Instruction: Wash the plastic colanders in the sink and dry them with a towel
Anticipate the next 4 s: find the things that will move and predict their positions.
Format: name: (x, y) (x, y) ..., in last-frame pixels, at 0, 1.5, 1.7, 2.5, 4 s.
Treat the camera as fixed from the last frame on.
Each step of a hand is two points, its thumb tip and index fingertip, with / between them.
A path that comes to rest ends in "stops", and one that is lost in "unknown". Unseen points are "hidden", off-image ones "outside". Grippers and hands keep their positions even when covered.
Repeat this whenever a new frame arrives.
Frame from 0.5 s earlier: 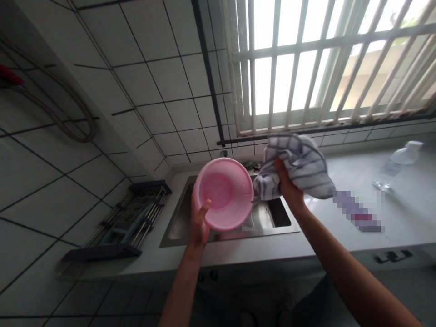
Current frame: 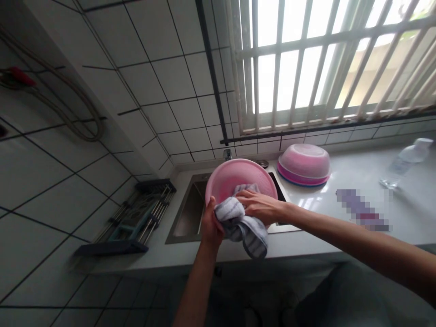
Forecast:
pink plastic colander: (240, 186) hidden (242, 180) (232, 188) (241, 186)
gray and white striped towel: (243, 221) hidden (237, 208) (269, 210) (281, 203)

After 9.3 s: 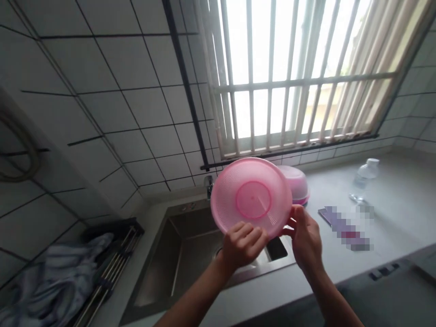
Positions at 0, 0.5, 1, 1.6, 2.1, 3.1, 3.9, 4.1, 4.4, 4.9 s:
pink plastic colander: (251, 198) (292, 152) (285, 183) (286, 184) (289, 185) stops
small green dishcloth: (233, 190) (233, 190) (233, 190) (233, 190) (232, 193) hidden hidden (227, 216) (228, 213) (224, 225)
left hand: (265, 234)/(263, 237) (209, 237)/(212, 229) (192, 273)/(193, 267) (196, 276)/(199, 270) (196, 282)/(199, 278) (209, 188)/(214, 181) (207, 213)/(209, 209) (222, 220)/(229, 221) (231, 218)/(235, 218) (213, 237)/(214, 235)
right hand: (294, 206)/(285, 214) (288, 172)/(291, 176) (285, 178)/(285, 173) (276, 181)/(275, 178) (234, 189)/(234, 188) unknown

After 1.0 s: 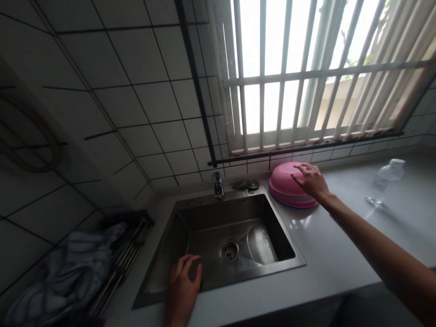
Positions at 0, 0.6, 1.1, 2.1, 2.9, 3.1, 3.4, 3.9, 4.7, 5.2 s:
small green dishcloth: (240, 185) (240, 185) (239, 189) hidden hidden (232, 212) (234, 210) (229, 220) (221, 238) (216, 230)
left hand: (198, 266)/(200, 259) (202, 269)/(205, 262) (202, 274)/(205, 270) (216, 183)/(221, 177) (214, 208)/(215, 204) (228, 216)/(235, 217) (238, 215)/(241, 215) (219, 232)/(220, 230) (226, 238)/(222, 239) (205, 223)/(203, 224)
right hand: (294, 176)/(295, 171) (284, 179)/(284, 176) (241, 185)/(240, 184) unknown

